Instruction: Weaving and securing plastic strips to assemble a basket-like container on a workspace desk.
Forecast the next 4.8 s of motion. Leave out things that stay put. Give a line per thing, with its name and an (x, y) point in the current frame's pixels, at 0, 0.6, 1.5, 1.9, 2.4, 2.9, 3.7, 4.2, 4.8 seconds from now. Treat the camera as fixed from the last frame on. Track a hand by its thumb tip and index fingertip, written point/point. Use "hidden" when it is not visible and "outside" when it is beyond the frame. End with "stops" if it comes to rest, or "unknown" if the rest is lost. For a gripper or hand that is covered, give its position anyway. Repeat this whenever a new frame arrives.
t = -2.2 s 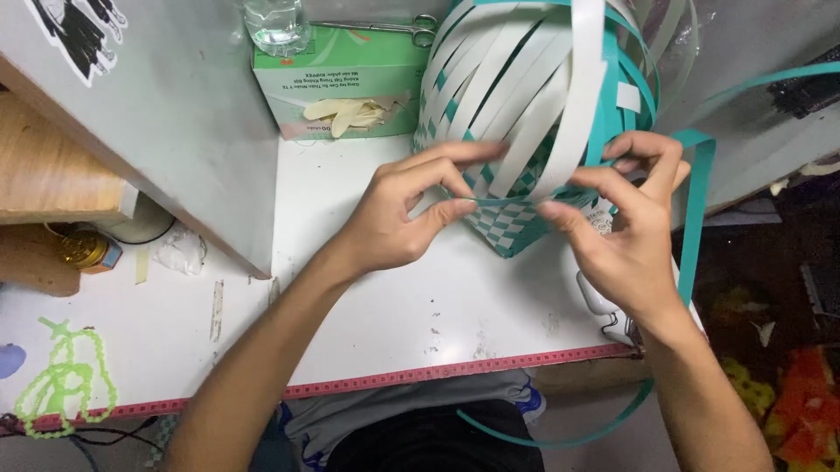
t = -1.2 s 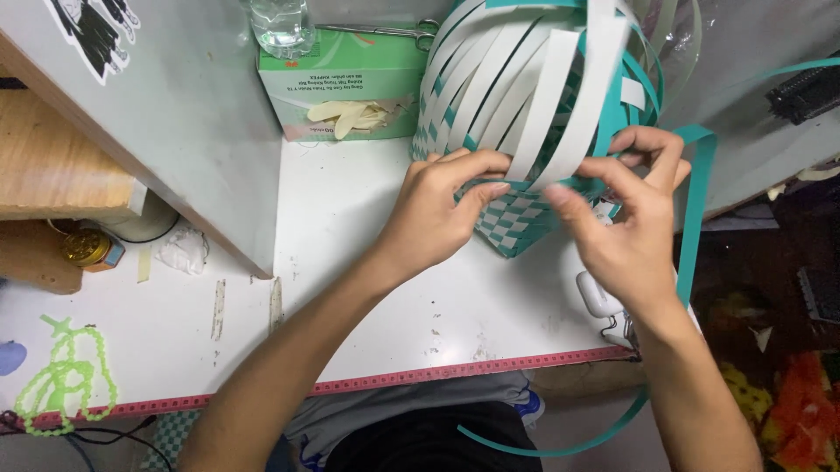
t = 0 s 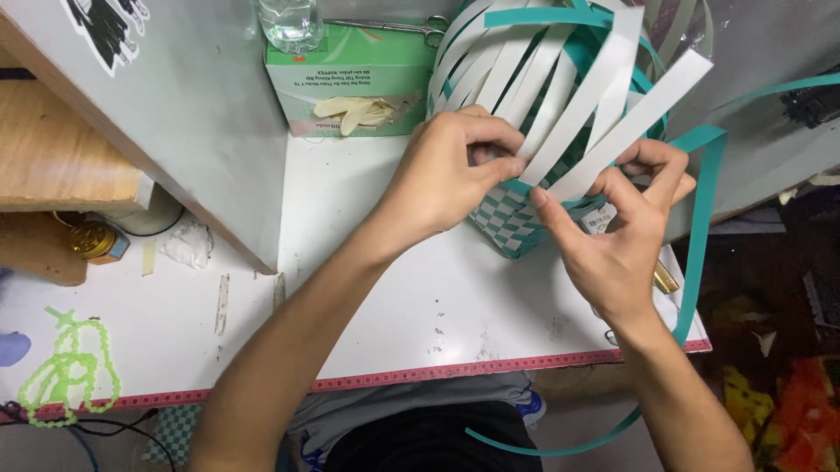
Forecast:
long teal plastic strip: (520, 187) (516, 186) (529, 179) (527, 177) (527, 175) (528, 168) (531, 173) (535, 174) (537, 177)
left hand: (521, 165)/(524, 159) (496, 167)/(485, 175) (490, 145)/(498, 117) (491, 160)/(494, 145) (488, 152)/(481, 163) (456, 158)/(489, 109) (486, 146)/(478, 147) (498, 156)/(469, 144) (482, 153)/(473, 143)
right hand: (539, 187)/(565, 199) (548, 181)/(575, 201) (545, 184)/(580, 198) (546, 180)/(583, 200) (536, 182)/(591, 199) (537, 180)/(586, 200) (540, 181)/(592, 211) (559, 179)/(584, 195) (556, 180)/(586, 192)

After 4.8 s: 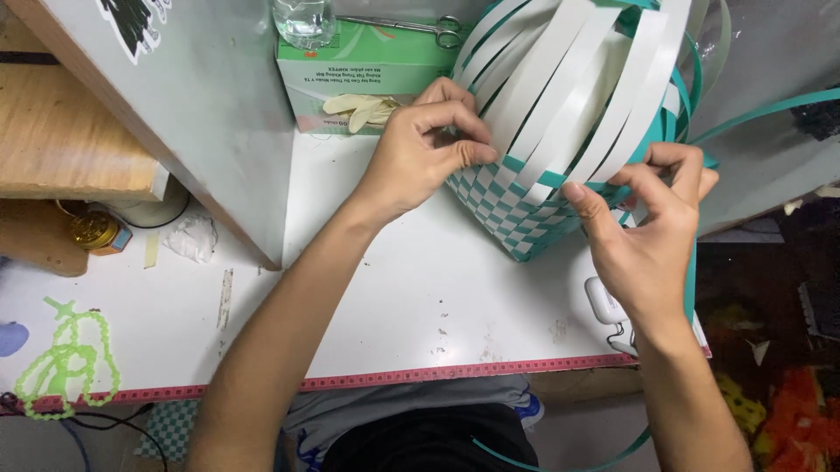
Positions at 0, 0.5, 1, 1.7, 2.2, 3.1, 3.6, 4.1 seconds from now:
teal and white woven basket: (562, 134) (564, 134) (587, 159) (613, 172) (610, 154) (585, 109) stops
long teal plastic strip: (551, 180) (523, 158) (553, 212) (572, 269) (591, 266) (565, 165) (556, 136) (535, 123)
left hand: (498, 154)/(489, 143) (414, 94)/(409, 95) (476, 180)/(480, 152) (547, 278)/(572, 263) (585, 224)/(573, 228) (555, 147)/(545, 145) (518, 167)/(540, 164) (503, 136)/(511, 117)
right hand: (569, 183)/(599, 196) (584, 182)/(623, 199) (656, 213)/(678, 190) (604, 275)/(638, 233) (616, 269)/(610, 249) (590, 153)/(581, 156) (589, 118)/(580, 129) (563, 134)/(575, 136)

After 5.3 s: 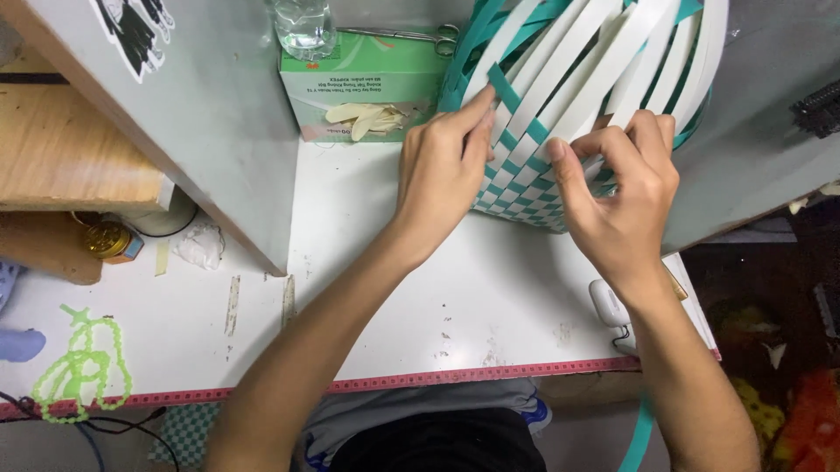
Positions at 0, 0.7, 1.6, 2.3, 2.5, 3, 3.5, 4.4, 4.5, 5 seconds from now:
teal and white woven basket: (567, 111) (572, 110) (563, 116) (541, 117) (539, 119) (552, 118) (549, 114) (494, 146) (498, 140) (498, 133)
long teal plastic strip: (537, 131) (547, 131) (551, 163) (522, 146) (520, 141) (553, 155) (544, 151) (424, 217) stops
left hand: (488, 119)/(493, 86) (488, 131)/(487, 64) (476, 117)/(454, 109) (409, 93)/(399, 103) (371, 92)/(367, 102) (329, 92)/(347, 79) (450, 121)/(450, 73) (434, 225)/(413, 227) (436, 223)/(412, 231) (454, 228)/(442, 223)
right hand: (555, 137)/(572, 160) (565, 135)/(579, 162) (640, 163)/(662, 142) (636, 154)/(630, 164) (634, 150)/(631, 157) (654, 153)/(656, 156) (674, 132)/(665, 153) (496, 281)/(515, 246) (463, 246)/(481, 204) (472, 214)/(480, 215)

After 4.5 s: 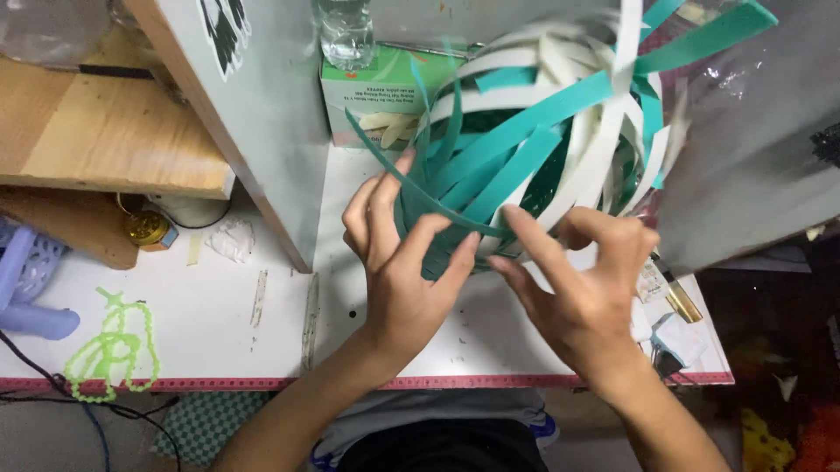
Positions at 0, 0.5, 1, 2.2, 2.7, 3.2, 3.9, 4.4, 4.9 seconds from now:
teal and white woven basket: (535, 151) (535, 145) (537, 144) (539, 143) (537, 144) (547, 142) (568, 142) (560, 149) (562, 150)
long teal plastic strip: (453, 216) (455, 215) (436, 227) (454, 200) (468, 201) (474, 185) (495, 175) (475, 186) (462, 199)
left hand: (471, 226)/(448, 233) (484, 232)/(473, 227) (461, 217)/(452, 226) (449, 234)/(475, 243) (467, 198)/(478, 176) (487, 203)/(516, 187) (488, 198)/(504, 172) (512, 221)/(510, 214) (515, 217)/(514, 213)
right hand: (494, 249)/(515, 210) (506, 219)/(514, 220) (486, 221)/(504, 217) (505, 215)/(523, 230) (488, 227)/(518, 217) (524, 221)/(539, 216) (530, 221)/(544, 215) (548, 210)/(542, 210) (519, 217)/(550, 226)

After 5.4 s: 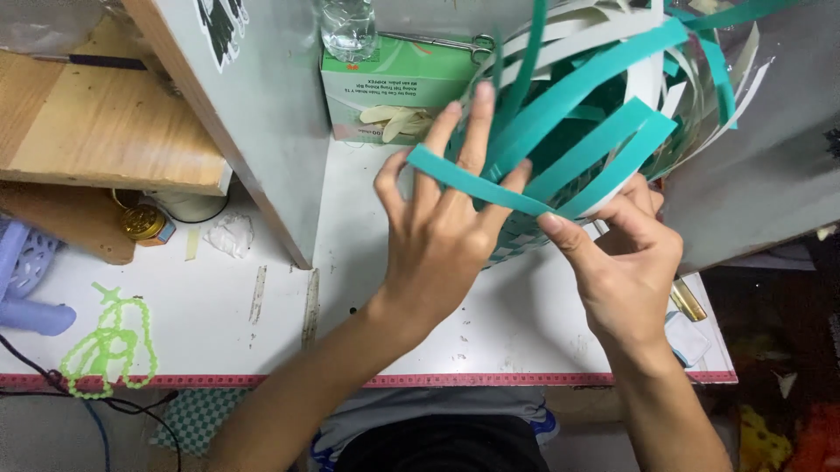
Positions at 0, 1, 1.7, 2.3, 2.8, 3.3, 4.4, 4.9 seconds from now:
long teal plastic strip: (483, 190) (501, 175) (509, 163) (505, 171) (538, 167) (521, 173) (497, 181) (496, 187)
left hand: (517, 164)/(523, 167) (526, 215)/(517, 144) (493, 171)/(500, 152) (523, 180)/(497, 163) (471, 166)/(499, 132) (477, 138)/(469, 121) (427, 127)/(429, 92) (439, 164)/(502, 150)
right hand: (544, 215)/(559, 209) (555, 214)/(561, 207) (560, 217)/(567, 208) (562, 218)/(575, 212) (578, 212)/(584, 212) (570, 219)/(582, 209) (574, 211)/(569, 204) (539, 214)/(535, 193)

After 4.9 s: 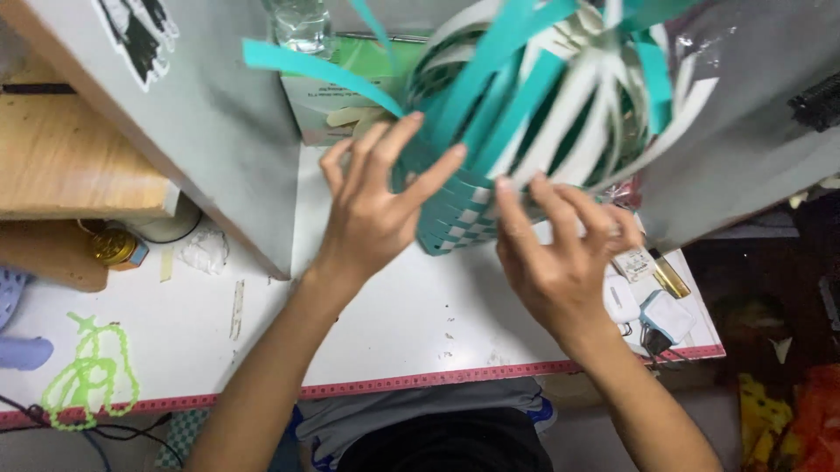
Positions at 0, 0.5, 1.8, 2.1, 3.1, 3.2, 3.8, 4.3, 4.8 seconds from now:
teal and white woven basket: (525, 128) (500, 130) (483, 130) (445, 142) (416, 133) stops
long teal plastic strip: (459, 184) (486, 200) (638, 105) (571, 190) (564, 205) (565, 207) (572, 239) (581, 247) (616, 199)
left hand: (401, 165)/(460, 146) (363, 125)/(375, 78) (483, 209)/(482, 176) (342, 155)/(347, 139) (442, 191)/(446, 179) (443, 187)/(451, 174) (456, 189)/(458, 201) (453, 179)/(449, 190) (504, 209)/(483, 187)
right hand: (505, 207)/(498, 187) (593, 187)/(601, 154) (617, 183)/(641, 144) (558, 215)/(580, 168) (478, 196)/(506, 148) (481, 198)/(501, 165) (474, 216)/(490, 227) (488, 244)/(468, 257) (490, 240)/(494, 195)

